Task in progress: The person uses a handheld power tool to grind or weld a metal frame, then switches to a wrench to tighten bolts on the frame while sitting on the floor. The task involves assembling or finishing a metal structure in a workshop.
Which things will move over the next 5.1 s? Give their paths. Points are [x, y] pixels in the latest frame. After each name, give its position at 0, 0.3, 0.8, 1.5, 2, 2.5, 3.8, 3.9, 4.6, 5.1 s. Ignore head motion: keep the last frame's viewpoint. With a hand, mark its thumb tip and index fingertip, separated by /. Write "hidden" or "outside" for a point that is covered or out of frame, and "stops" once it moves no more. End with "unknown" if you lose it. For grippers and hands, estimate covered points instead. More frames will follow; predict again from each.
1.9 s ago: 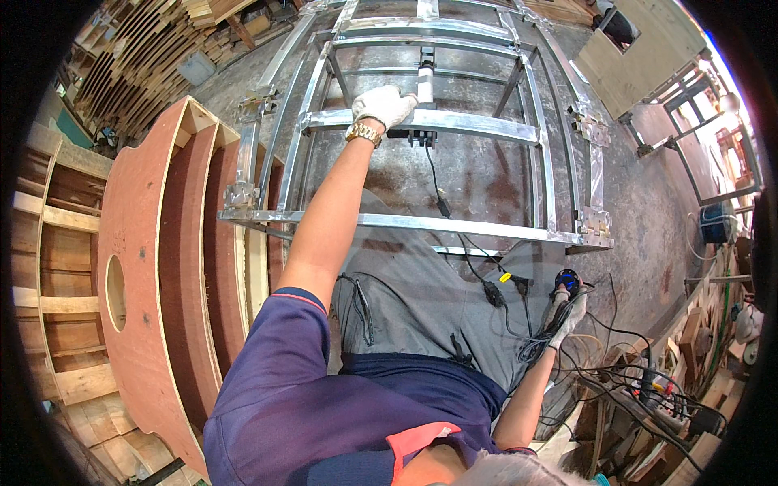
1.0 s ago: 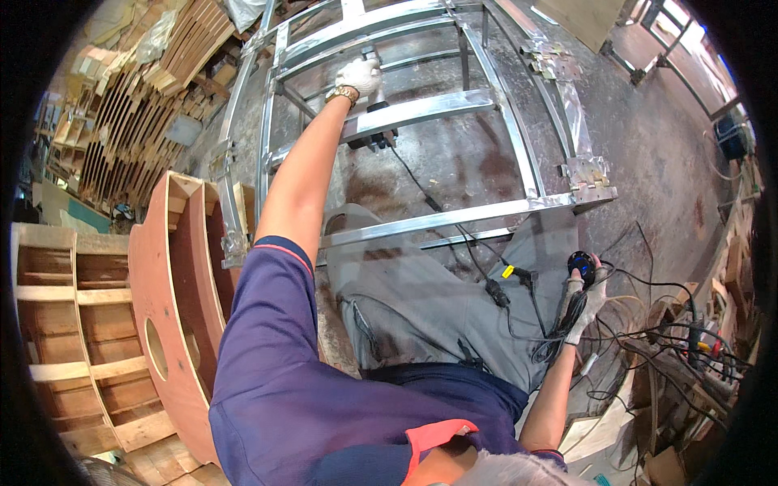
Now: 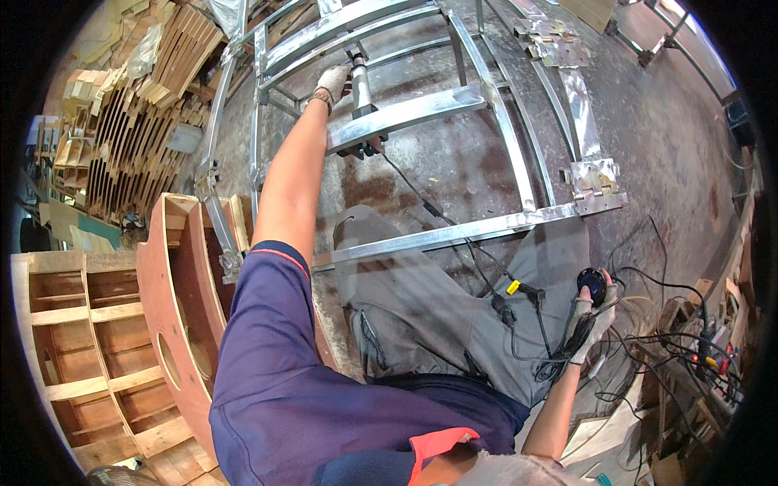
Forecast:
black and blue wired hand controller: [591, 284] [592, 283] [596, 282] [600, 281] [599, 280] [598, 279] [598, 238] [599, 241] [597, 247] [594, 248]
left hand: [352, 68]/[357, 76] [355, 60]/[359, 76] [355, 62]/[365, 70] [369, 58]/[359, 57] [379, 71]/[374, 60] [381, 71]/[374, 58] [377, 98]/[369, 113] stops
right hand: [587, 287]/[602, 270] [589, 286]/[604, 270] [591, 287]/[605, 271] [594, 284]/[610, 270] [594, 283]/[608, 270] [593, 282]/[607, 270] [594, 245]/[604, 233] [595, 250]/[606, 238] stops

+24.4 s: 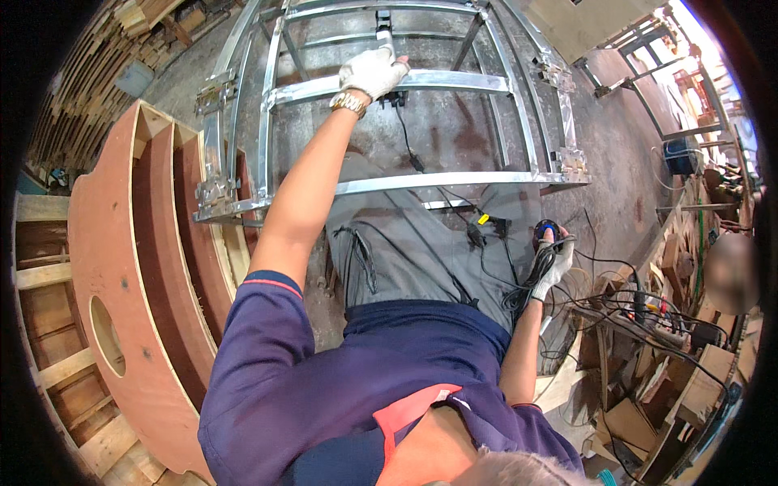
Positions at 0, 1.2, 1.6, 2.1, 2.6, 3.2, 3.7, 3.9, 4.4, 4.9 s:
black and blue wired hand controller: [547, 233] [499, 166] [501, 204] hidden hidden hidden hidden hidden [486, 166] [562, 238]
left hand: [408, 60]/[386, 64] [394, 79]/[376, 92] [391, 88]/[371, 91] [396, 103]/[374, 104] [398, 106]/[376, 106] [386, 121]/[365, 127] [382, 110]/[363, 117] [380, 99]/[363, 105] [377, 80]/[362, 87] [343, 174]/[332, 170]
right hand: [547, 228]/[557, 227] [495, 168]/[505, 153] [492, 212]/[503, 195] [503, 234]/[511, 236] [493, 224]/[502, 217] [491, 226]/[501, 220] [490, 221]/[499, 216] [487, 217]/[496, 208] [485, 175]/[490, 154] [573, 242]/[560, 222]

